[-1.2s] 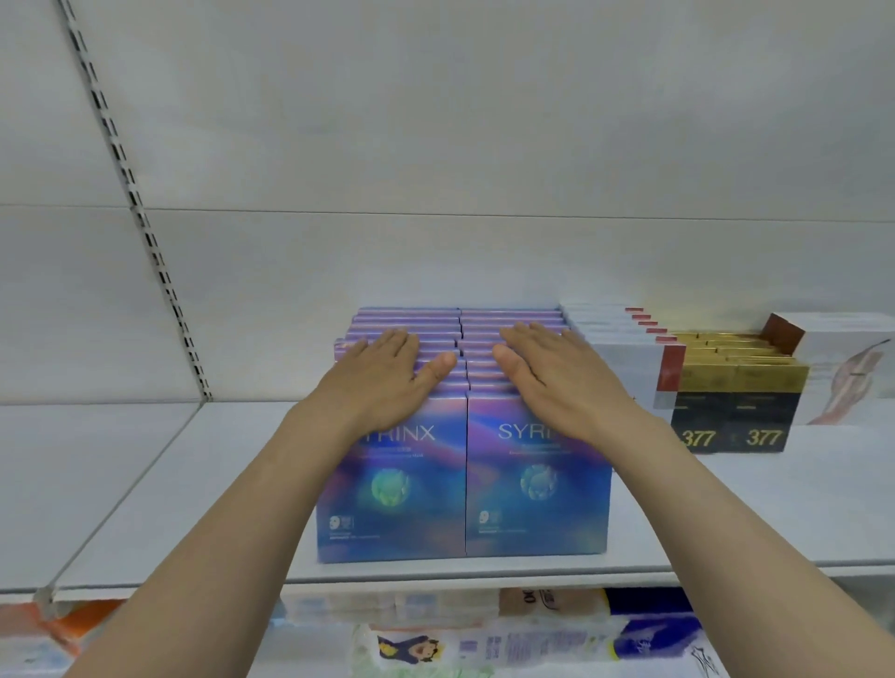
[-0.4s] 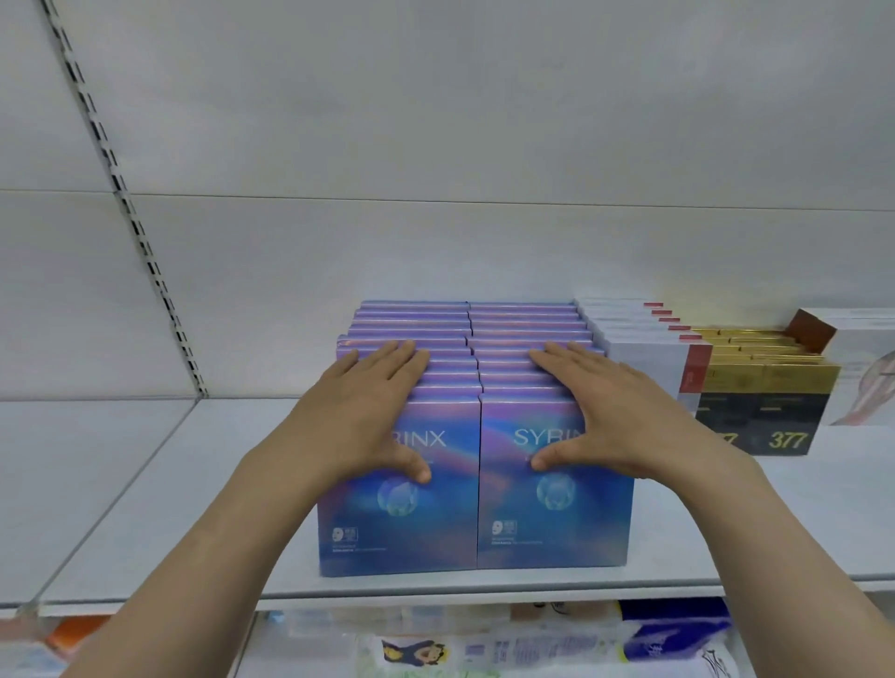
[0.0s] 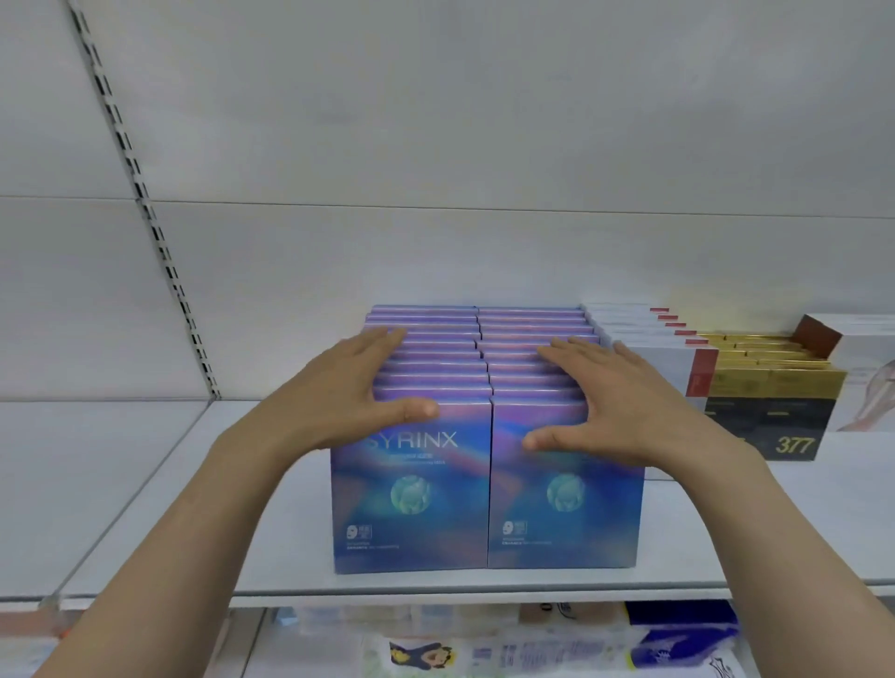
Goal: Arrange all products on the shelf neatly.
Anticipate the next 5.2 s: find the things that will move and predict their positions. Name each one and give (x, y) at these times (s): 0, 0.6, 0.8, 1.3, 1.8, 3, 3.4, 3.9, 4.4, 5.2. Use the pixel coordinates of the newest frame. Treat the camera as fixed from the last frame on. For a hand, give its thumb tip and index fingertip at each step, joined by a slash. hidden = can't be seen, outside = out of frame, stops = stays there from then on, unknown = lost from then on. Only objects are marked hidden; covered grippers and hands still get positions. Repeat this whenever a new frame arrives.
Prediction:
row of blue-purple SYRINX boxes: (414, 447) (415, 443) (417, 442) (419, 445) (419, 444) (400, 435) stops
left hand: (437, 410)/(407, 326) (410, 324)/(384, 326) (401, 303)/(375, 320) (370, 322)/(377, 331) (389, 304)/(385, 307) (504, 455)/(488, 349) (684, 380)/(645, 314) (667, 359)/(654, 309) (733, 382)/(715, 364) (822, 393)/(779, 338)
right hand: (524, 434)/(535, 344) (457, 352)/(464, 330) (445, 349)/(452, 326) (448, 342)/(450, 323) (451, 339)/(455, 323) (570, 458)/(576, 356) (696, 383)/(703, 318) (738, 362)/(742, 316) (781, 394)/(779, 349) (862, 358)/(861, 313)

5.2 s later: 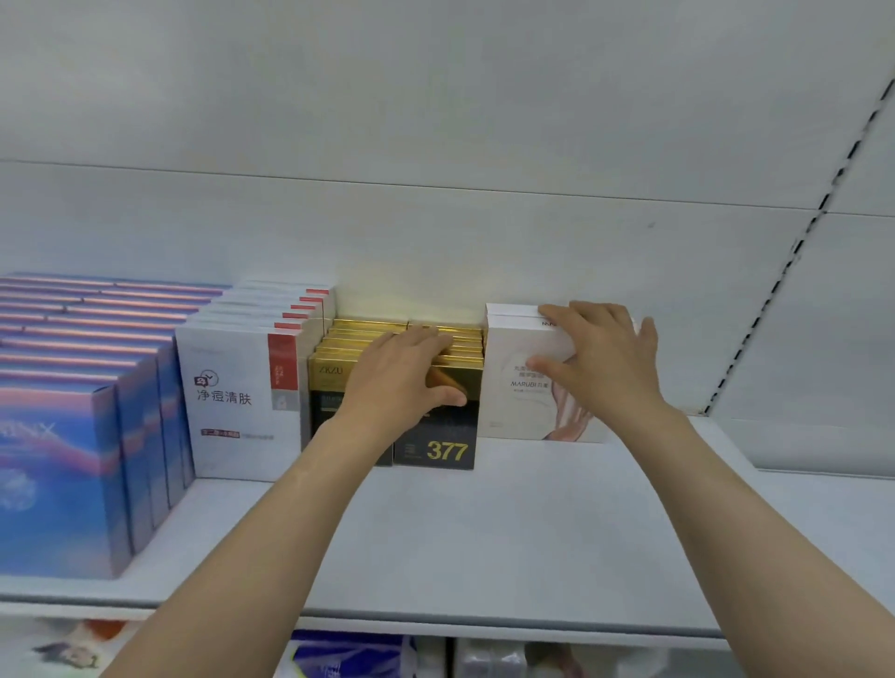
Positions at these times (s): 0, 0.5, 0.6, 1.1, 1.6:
left hand: (469, 394)/(451, 330) (461, 409)/(451, 327) (457, 409)/(451, 328) (457, 413)/(449, 329) (415, 424)/(409, 315)
right hand: (531, 357)/(548, 306) (531, 350)/(550, 303) (532, 350)/(550, 303) (532, 357)/(550, 307) (510, 354)/(538, 297)

